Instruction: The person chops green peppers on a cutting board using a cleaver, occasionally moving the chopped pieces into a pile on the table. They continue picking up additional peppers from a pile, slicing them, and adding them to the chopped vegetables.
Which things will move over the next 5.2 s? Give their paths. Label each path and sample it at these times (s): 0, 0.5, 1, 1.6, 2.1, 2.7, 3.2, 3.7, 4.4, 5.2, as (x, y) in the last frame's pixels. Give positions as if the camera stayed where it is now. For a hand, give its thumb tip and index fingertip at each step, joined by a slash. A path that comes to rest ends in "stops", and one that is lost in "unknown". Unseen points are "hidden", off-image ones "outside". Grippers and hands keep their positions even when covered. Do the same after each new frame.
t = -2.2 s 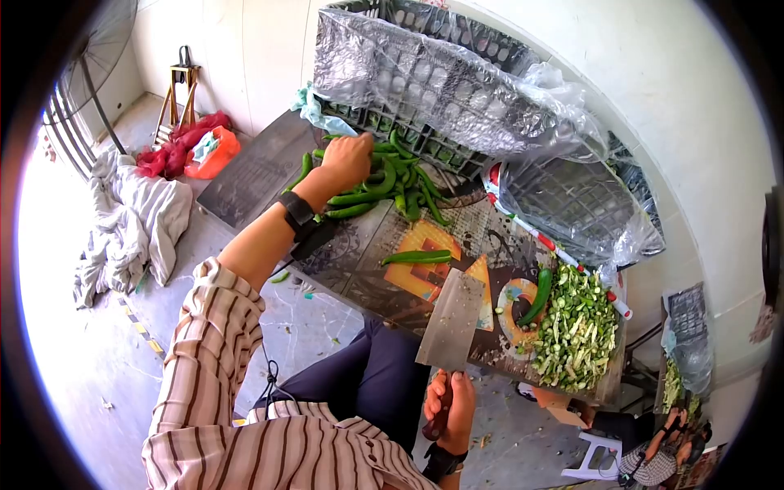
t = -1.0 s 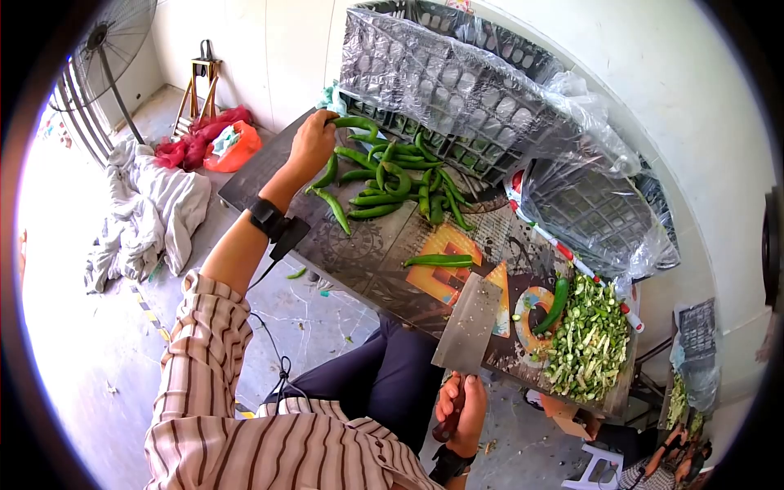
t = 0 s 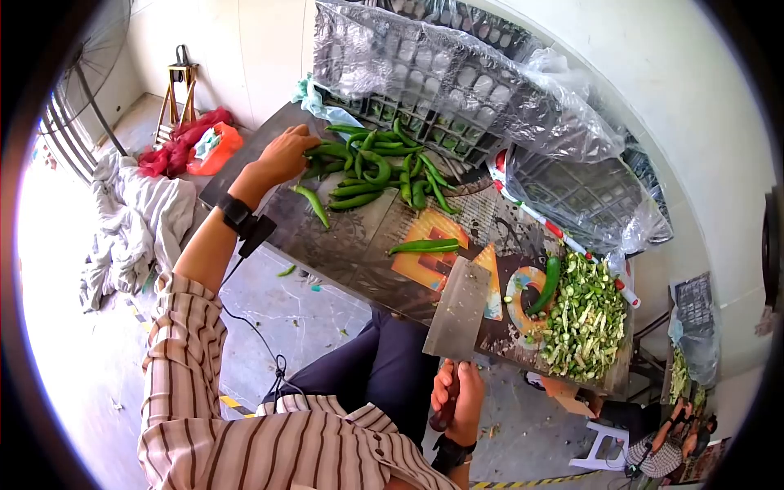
cleaver with dark red handle: (457, 309) (458, 310) (466, 316) (467, 315) (465, 314) (465, 313) (465, 312) (464, 312) (483, 314) (487, 287)
curved green pepper: (328, 149) (314, 124) (411, 247) (409, 242) (419, 248) (438, 248) (394, 260) (432, 248) (413, 250) (413, 250)
curved green pepper: (311, 169) (302, 132) (417, 262) (421, 256) (430, 269) (442, 276) (431, 271) (435, 283) (438, 295) (451, 309)
straight green pepper: (426, 246) (426, 246) (435, 241) (440, 218) stops
left hand: (303, 161)/(319, 146) (302, 149)/(297, 142) (383, 256)/(382, 245) (385, 265)/(378, 249) (385, 272)/(416, 255) (400, 276)/(421, 256) (390, 316)/(394, 297) (434, 295)/(433, 283) (418, 298)/(432, 285) (439, 313)/(447, 307)

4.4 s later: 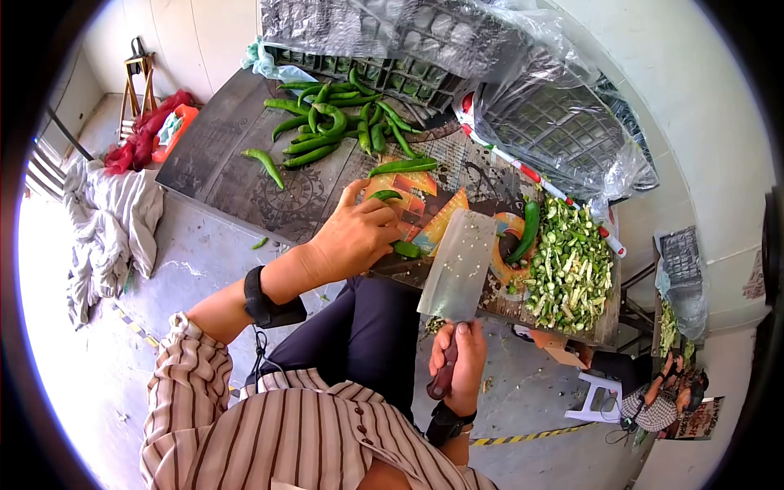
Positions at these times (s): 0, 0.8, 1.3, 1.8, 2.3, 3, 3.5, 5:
cleaver with dark red handle: (458, 266) (459, 236) (454, 229) (449, 233) (446, 235) (471, 261) (458, 266) (452, 276)
curved green pepper: (404, 247) (425, 264) (426, 263) (426, 263) (426, 264) (423, 256) stops
left hand: (387, 254)/(399, 238) (410, 268)/(418, 261) (410, 267)/(419, 261) (410, 271)/(420, 262) (410, 271)/(419, 263) (403, 267)/(415, 252) (401, 261)/(412, 249) (400, 259)/(413, 250)
right hand: (463, 323)/(449, 322) (464, 307)/(472, 273) (462, 297)/(466, 265) (460, 300)/(463, 271) (459, 297)/(461, 269) (496, 320)/(482, 317) (487, 320)/(467, 316) (483, 329)/(465, 325)

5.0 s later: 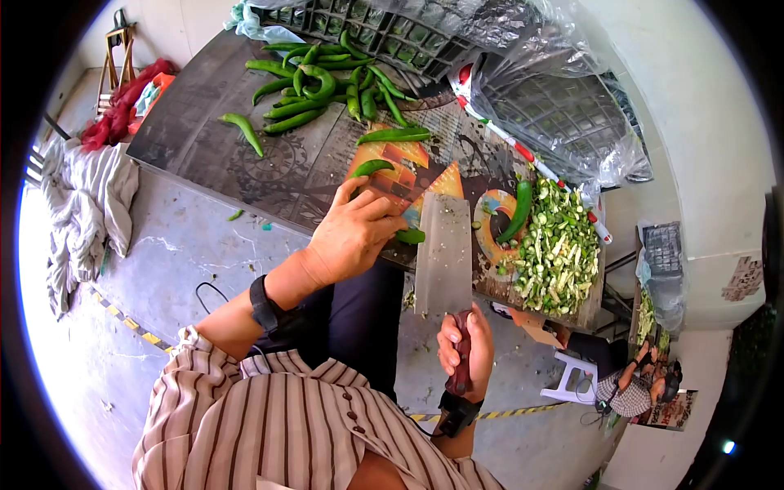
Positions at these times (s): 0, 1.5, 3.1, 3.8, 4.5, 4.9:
cleaver with dark red handle: (443, 255) (436, 249) (428, 253) stops
curved green pepper: (409, 235) (407, 233) (395, 229) stops
left hand: (388, 235)/(403, 226) (387, 237)/(400, 226) (375, 231)/(382, 208) stops
right hand: (475, 312)/(455, 306) (468, 308)/(446, 302) (457, 313)/(438, 304) stops

